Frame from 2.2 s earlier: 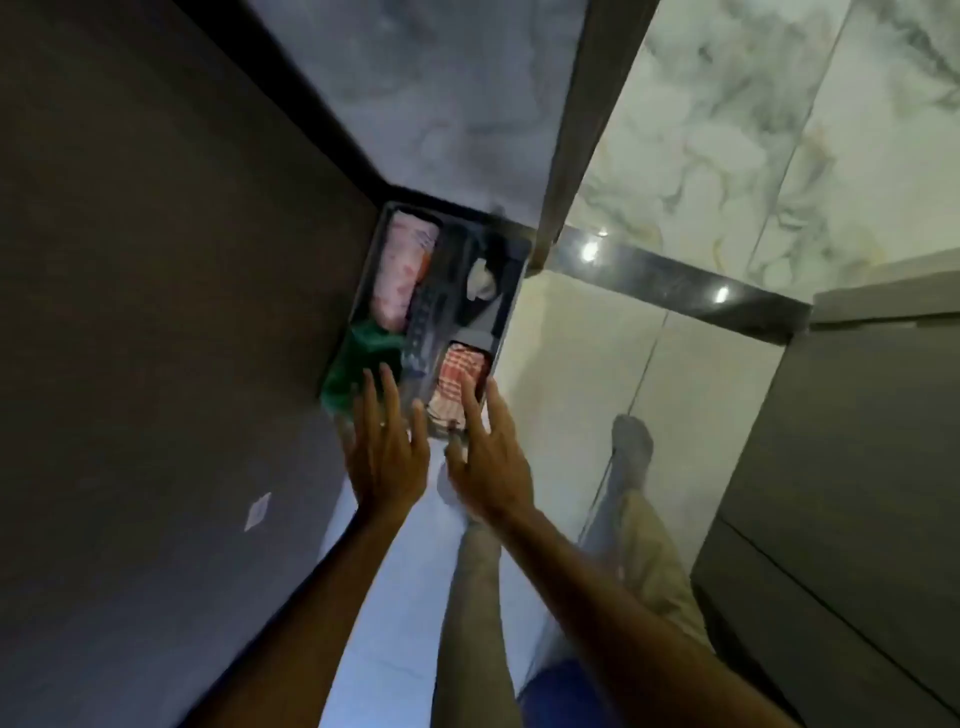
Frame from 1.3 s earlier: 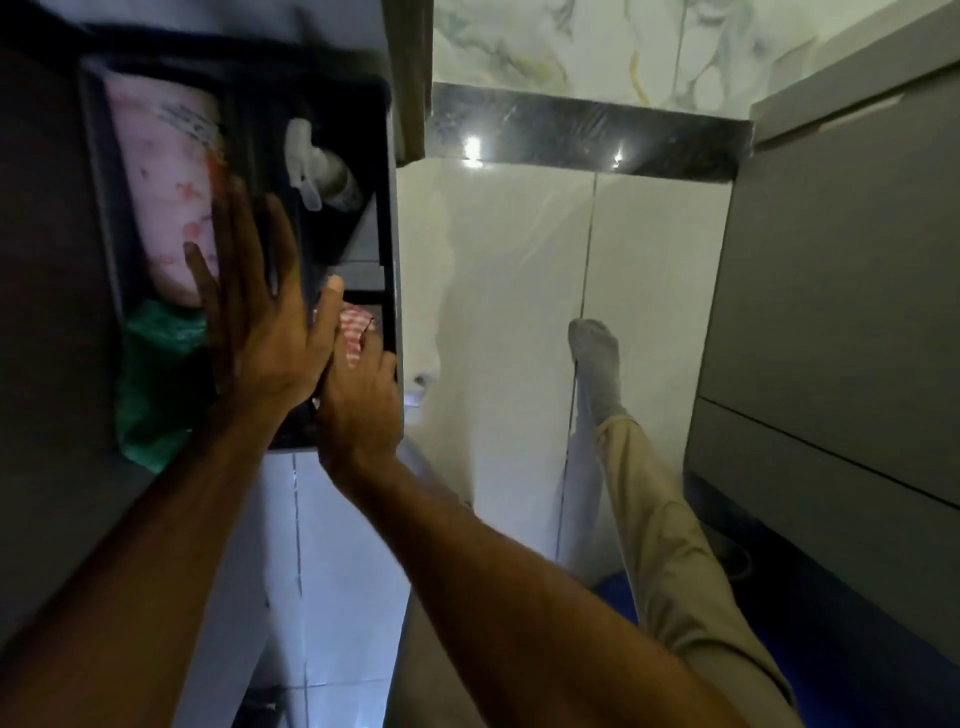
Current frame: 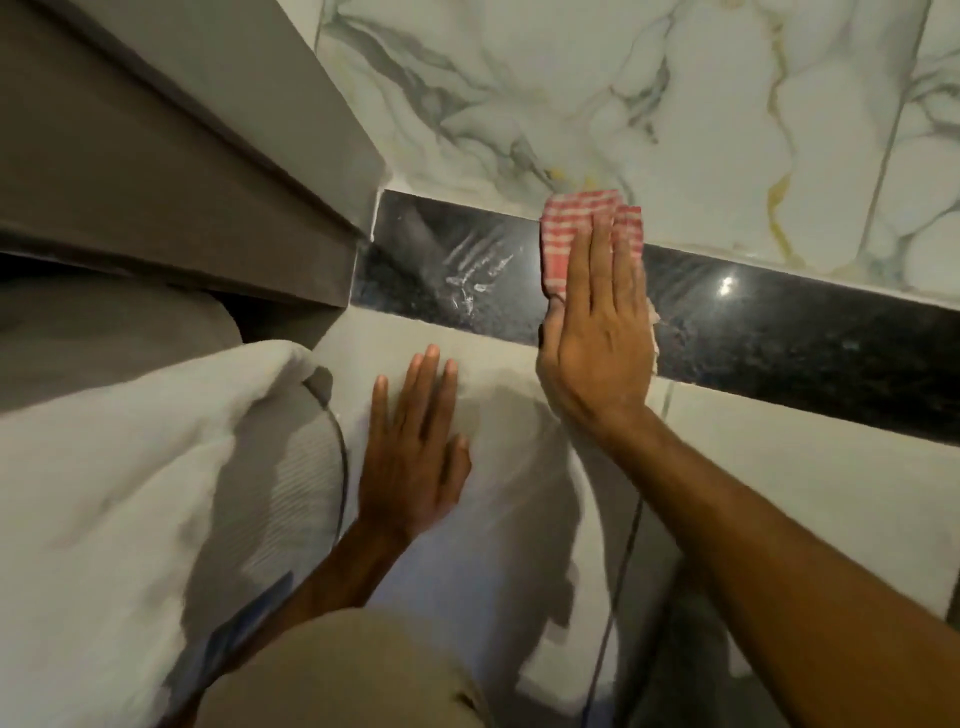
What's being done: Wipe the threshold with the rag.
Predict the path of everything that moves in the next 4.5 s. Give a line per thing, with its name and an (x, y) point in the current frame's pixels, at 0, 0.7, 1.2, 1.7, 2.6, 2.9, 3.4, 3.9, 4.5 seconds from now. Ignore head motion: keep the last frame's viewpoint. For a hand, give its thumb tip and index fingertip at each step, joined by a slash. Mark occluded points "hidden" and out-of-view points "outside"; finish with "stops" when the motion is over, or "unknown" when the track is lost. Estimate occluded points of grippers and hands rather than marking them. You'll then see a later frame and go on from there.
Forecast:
red and white checkered rag: (593, 255) (456, 223) (488, 233) (551, 244) (672, 365) (610, 310) (671, 318) (732, 330) (831, 388)
left hand: (463, 426)/(449, 363) (422, 405)/(382, 350) (413, 400)/(366, 350) (413, 399)/(373, 345) (505, 427)/(482, 363) (547, 424)/(534, 362) (601, 422)/(596, 357) (656, 438)/(660, 369) (651, 439)/(667, 369)
right hand: (560, 294)/(598, 225) (428, 261)/(448, 185) (443, 269)/(477, 202) (502, 276)/(548, 217) (632, 386)/(685, 337) (589, 367)/(610, 301) (652, 372)/(659, 307) (713, 379)/(734, 314) (775, 409)/(841, 362)

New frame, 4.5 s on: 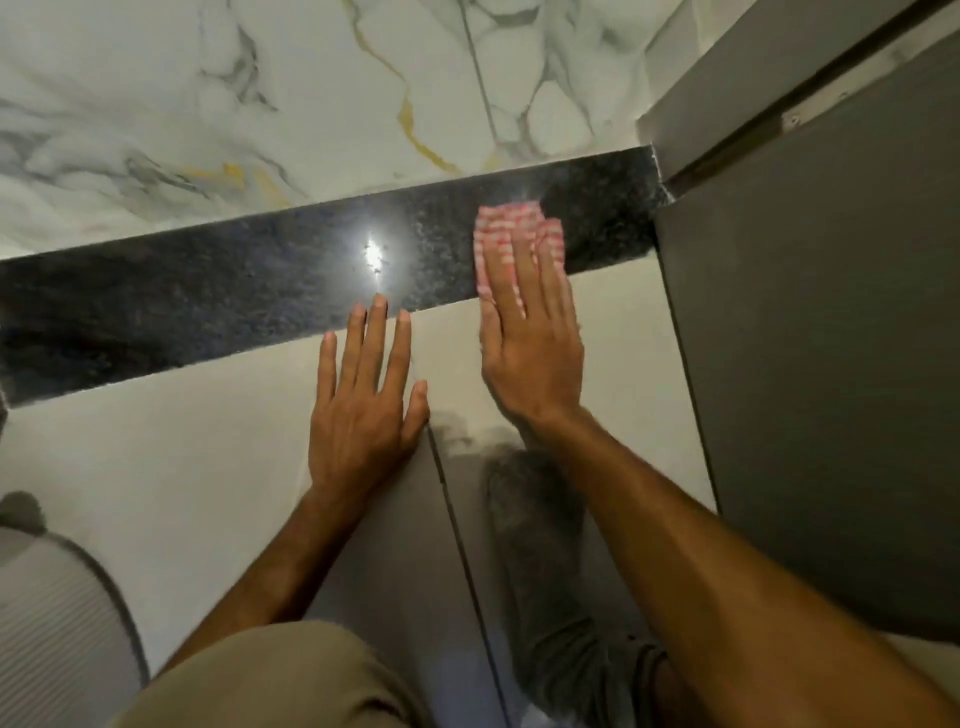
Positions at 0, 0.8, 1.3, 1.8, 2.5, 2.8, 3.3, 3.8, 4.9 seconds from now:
red and white checkered rag: (519, 255) (601, 191) (629, 212) (486, 255) (227, 250) (128, 334) (180, 315) (174, 341) (148, 335)
left hand: (419, 374)/(394, 305) (437, 362)/(421, 292) (448, 359)/(432, 291) (328, 452)/(289, 400) (204, 496)/(140, 450) (200, 498)/(135, 455) (199, 500)/(122, 462) (192, 503)/(127, 460) (186, 496)/(129, 451)
right hand: (489, 294)/(514, 231) (563, 210)/(601, 162) (589, 222)/(638, 182) (453, 290)/(486, 228) (184, 294)/(217, 219) (145, 393)/(105, 324) (190, 374)/(153, 303) (202, 402)/(150, 338) (157, 395)/(118, 324)

